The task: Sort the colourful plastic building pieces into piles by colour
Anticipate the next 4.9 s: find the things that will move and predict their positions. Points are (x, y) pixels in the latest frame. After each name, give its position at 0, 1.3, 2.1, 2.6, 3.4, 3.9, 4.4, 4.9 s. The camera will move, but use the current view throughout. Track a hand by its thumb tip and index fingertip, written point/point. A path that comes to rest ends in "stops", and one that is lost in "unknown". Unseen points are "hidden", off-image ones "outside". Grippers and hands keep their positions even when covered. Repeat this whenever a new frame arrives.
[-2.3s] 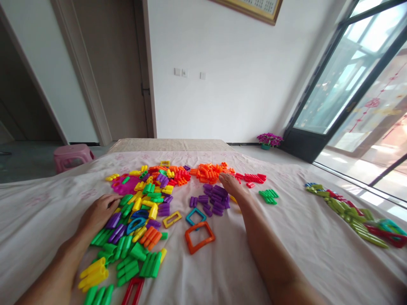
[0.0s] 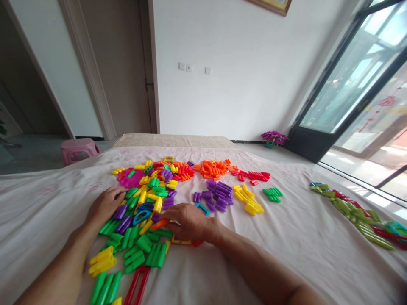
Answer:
orange three-tube block: (160, 225) (194, 180) stops
purple three-tube block: (167, 203) (167, 203) (168, 208) (186, 195) hidden hidden hidden hidden
yellow tube block: (172, 184) (172, 184) (172, 184) (172, 184) (172, 184) (184, 192) (184, 190) (183, 194)
right hand: (165, 227)/(158, 222) (198, 186)/(191, 181) (171, 218)/(168, 205) (190, 197)/(185, 193) (182, 207)/(171, 188) (186, 196)/(178, 189) (190, 197)/(183, 193) (188, 200)/(185, 195)

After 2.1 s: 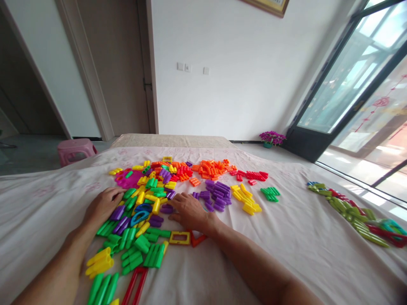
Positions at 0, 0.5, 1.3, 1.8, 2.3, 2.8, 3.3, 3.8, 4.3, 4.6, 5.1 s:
purple three-tube block: (167, 208) (184, 195) hidden hidden hidden hidden hidden hidden hidden hidden hidden
yellow tube block: (170, 185) (170, 185) (170, 185) (182, 192) (182, 190) (182, 195) (182, 195) (182, 197) (182, 195) (184, 195) (182, 199)
right hand: (169, 218)/(167, 206) (188, 198)/(184, 193) (180, 207)/(169, 188) (184, 197)/(176, 189) (188, 197)/(181, 193) (186, 200)/(183, 196) (185, 201)/(182, 191) (187, 197)/(181, 193) (187, 194)/(183, 191) (188, 195)/(184, 191) (185, 201)/(181, 194)

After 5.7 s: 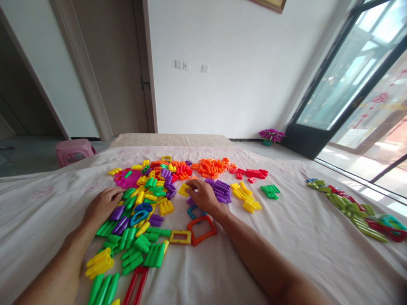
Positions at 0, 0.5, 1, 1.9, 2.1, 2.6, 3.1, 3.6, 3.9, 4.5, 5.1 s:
yellow tube block: (184, 190) (228, 173) (230, 177) (236, 186) (236, 186) hidden hidden hidden hidden hidden hidden
yellow three-tube block: (166, 207) (166, 207) (166, 207) (174, 207) (181, 196) (209, 181) (238, 184) stops
small yellow single tube: hidden hidden hidden hidden (174, 201) (175, 200) (175, 200) (175, 200) (175, 200) (175, 204) (227, 177)
right hand: (189, 189)/(187, 185) (232, 172)/(227, 170) (222, 173)/(219, 175) (178, 213)/(172, 203) (186, 200)/(179, 190) (210, 183)/(209, 178) (241, 182)/(240, 178) (212, 185)/(210, 184) (207, 181)/(204, 180) (177, 207)/(174, 203) (232, 175)/(228, 175)

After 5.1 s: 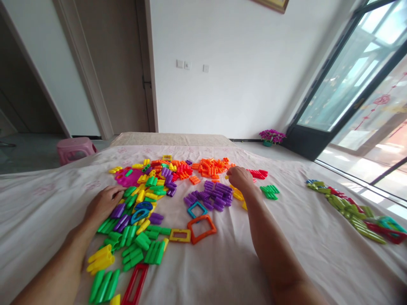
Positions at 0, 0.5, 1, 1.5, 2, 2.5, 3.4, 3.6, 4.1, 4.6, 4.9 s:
purple tube block: (156, 219) (156, 219) (156, 219) (165, 210) hidden hidden hidden hidden hidden hidden hidden
small purple tube block: (171, 192) (171, 192) (171, 192) (171, 192) (171, 192) (171, 192) (171, 192) (171, 192) (171, 194) (170, 202) (170, 206)
right hand: (231, 175)/(228, 175) (179, 205)/(170, 203) (162, 223)/(153, 216) (172, 213)/(162, 210) (202, 189)/(194, 186) (181, 206)/(169, 199) (178, 207)/(170, 203) (178, 206)/(170, 204) (177, 205)/(168, 200) (180, 203)/(168, 199) (175, 209)/(169, 206)

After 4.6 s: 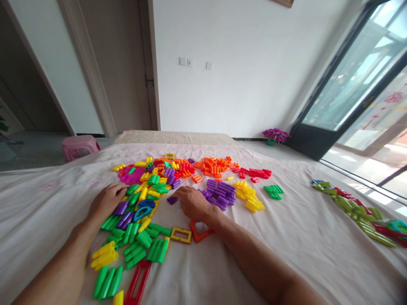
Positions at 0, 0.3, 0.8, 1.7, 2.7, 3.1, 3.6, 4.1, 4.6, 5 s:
blue square frame: (203, 208) (203, 208) (203, 208) (200, 210) (190, 210) stops
right hand: (182, 202)/(170, 197) (177, 207)/(171, 204) (208, 189)/(202, 185) (198, 199)/(193, 194) (188, 206)/(193, 200) (187, 201)/(192, 198) stops

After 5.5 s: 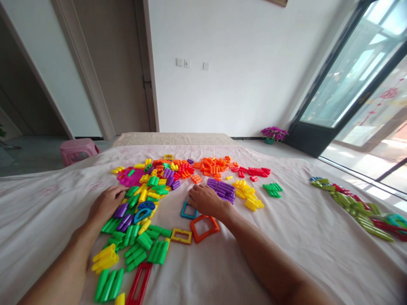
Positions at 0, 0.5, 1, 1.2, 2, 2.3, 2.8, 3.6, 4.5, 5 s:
purple two-tube block: (176, 185) (176, 185) (176, 185) (176, 185) (176, 185) (176, 185) (176, 185) (176, 185) (181, 192) hidden
right hand: (188, 202)/(192, 198) (188, 202)/(192, 198) (188, 202)/(191, 198) (188, 202)/(191, 198) (188, 201)/(191, 198) (191, 199)/(192, 199) (197, 201)/(191, 200) (193, 189)/(187, 190) (184, 195)/(180, 189) (209, 180)/(205, 176)

